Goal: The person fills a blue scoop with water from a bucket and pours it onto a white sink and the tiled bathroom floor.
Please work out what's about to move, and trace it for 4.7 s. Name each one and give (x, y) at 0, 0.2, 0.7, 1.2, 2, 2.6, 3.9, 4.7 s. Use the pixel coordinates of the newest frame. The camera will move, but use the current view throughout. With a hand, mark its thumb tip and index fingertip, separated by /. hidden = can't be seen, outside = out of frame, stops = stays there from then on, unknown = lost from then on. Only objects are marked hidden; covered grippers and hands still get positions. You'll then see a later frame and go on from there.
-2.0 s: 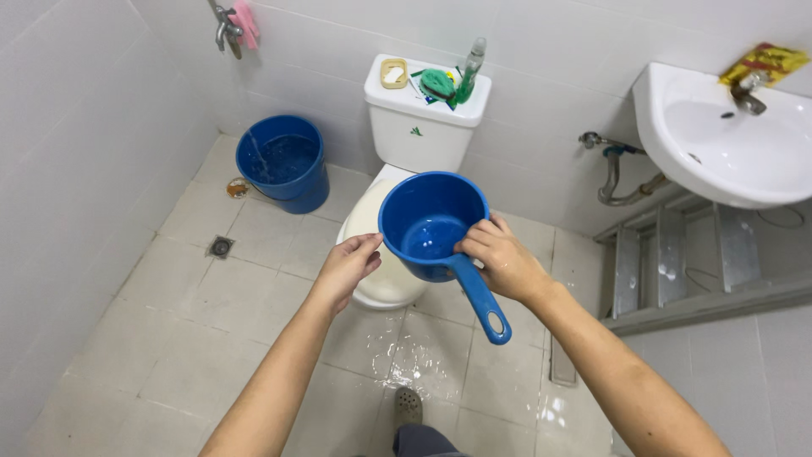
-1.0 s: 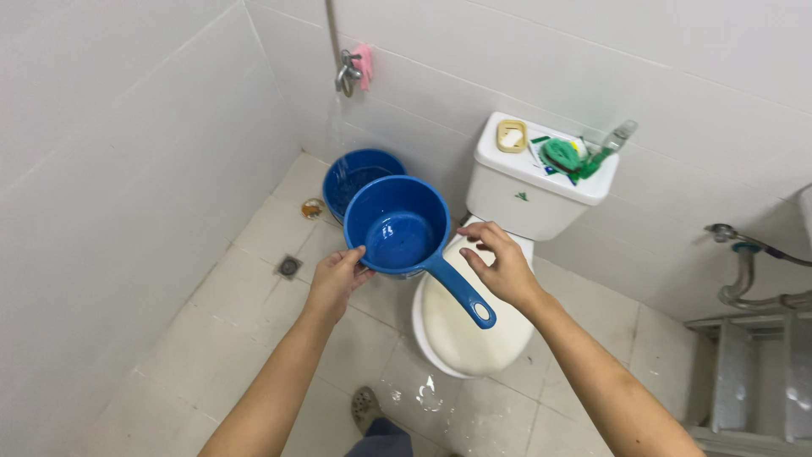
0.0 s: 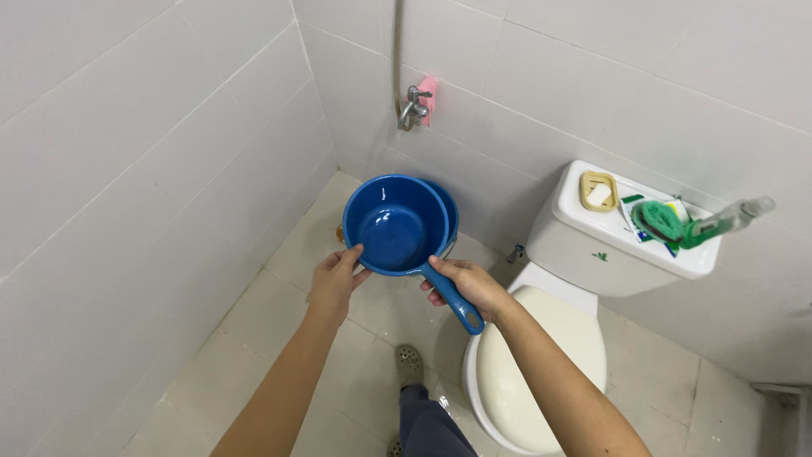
blue plastic water scoop: (397, 228) (394, 199) (393, 173) (424, 203) (433, 219) (420, 227) (447, 196) (466, 250)
left hand: (359, 246)/(360, 254) (357, 216)/(361, 224) (360, 187)/(360, 198) (348, 194)/(353, 200) (340, 220)/(347, 225) (335, 222)/(342, 226) (408, 202)/(395, 203) (432, 249)/(427, 249)
right hand: (433, 254)/(424, 276) (428, 223)/(421, 247) (409, 197)/(405, 214) (430, 226)/(435, 235) (444, 249)/(453, 233) (428, 236)/(431, 255) (468, 212)/(467, 240) (489, 281)/(473, 310)

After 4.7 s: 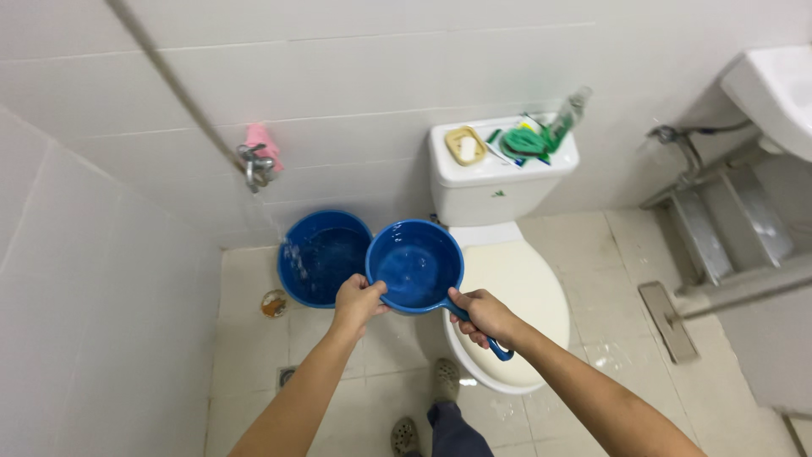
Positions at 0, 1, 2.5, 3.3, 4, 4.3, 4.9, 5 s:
blue plastic water scoop: (415, 268) (627, 402) outside outside outside outside outside outside
left hand: (383, 285)/(379, 286) (566, 393)/(557, 386) (755, 378)/(739, 395) (794, 281)/(788, 300) (808, 291)/(808, 312) (777, 273)/(778, 295) (735, 226)/(740, 244) (732, 222)/(736, 238)
right hand: (453, 286)/(457, 320) outside outside outside outside outside outside outside

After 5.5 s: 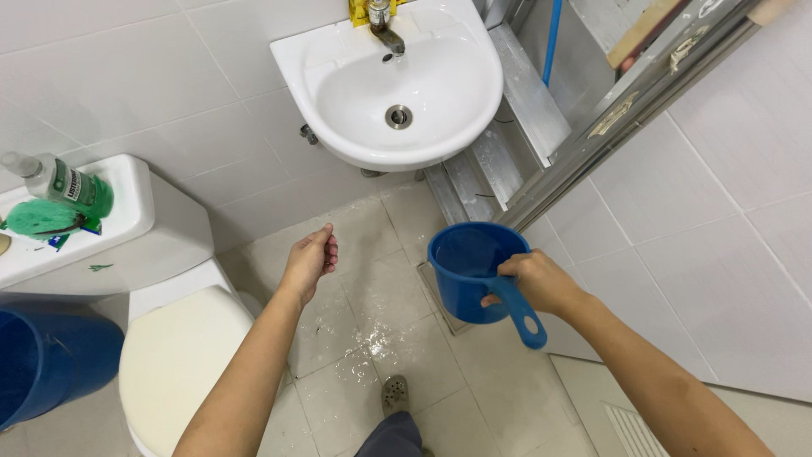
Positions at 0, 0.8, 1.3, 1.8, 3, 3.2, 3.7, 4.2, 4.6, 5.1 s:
blue plastic water scoop: (478, 272) (470, 238) (500, 246) (486, 269) (414, 354) (399, 384) (351, 449) outside outside outside
left hand: (329, 226)/(332, 244) (300, 241)/(306, 258) (319, 268)/(326, 284) (302, 331)/(315, 344) outside outside outside outside outside outside
right hand: (486, 306)/(502, 292) (472, 257)/(494, 246) (510, 267)/(524, 248) (479, 282)/(485, 256) (398, 368)/(386, 341) (384, 403)/(371, 370) outside/(361, 429) outside outside outside

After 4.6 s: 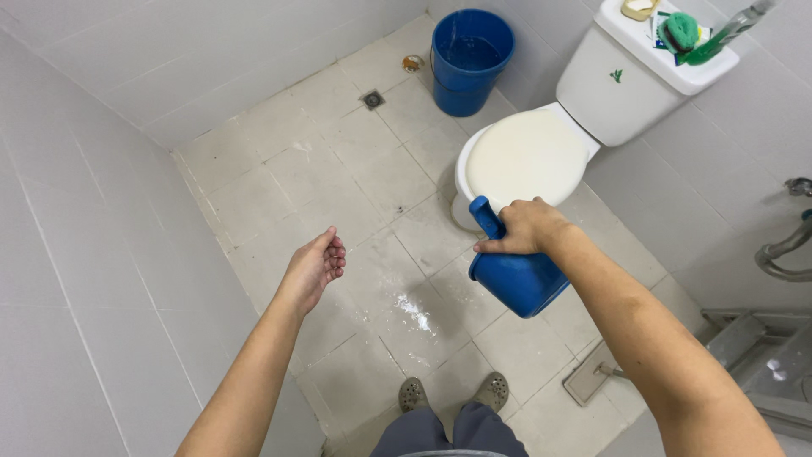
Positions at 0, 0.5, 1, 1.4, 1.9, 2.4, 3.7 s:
blue plastic water scoop: (520, 270) (481, 217) (470, 132) (469, 68) (443, 9) outside outside
left hand: (332, 230)/(337, 246) (324, 216)/(328, 233) (333, 151)/(339, 169) (368, 82)/(373, 100) (390, 25)/(394, 48) outside/(363, 2) outside
right hand: (477, 253)/(511, 245) (473, 230)/(489, 206) (480, 147)/(486, 137) (479, 93)/(488, 87) (460, 42)/(461, 28) (402, 1)/outside outside

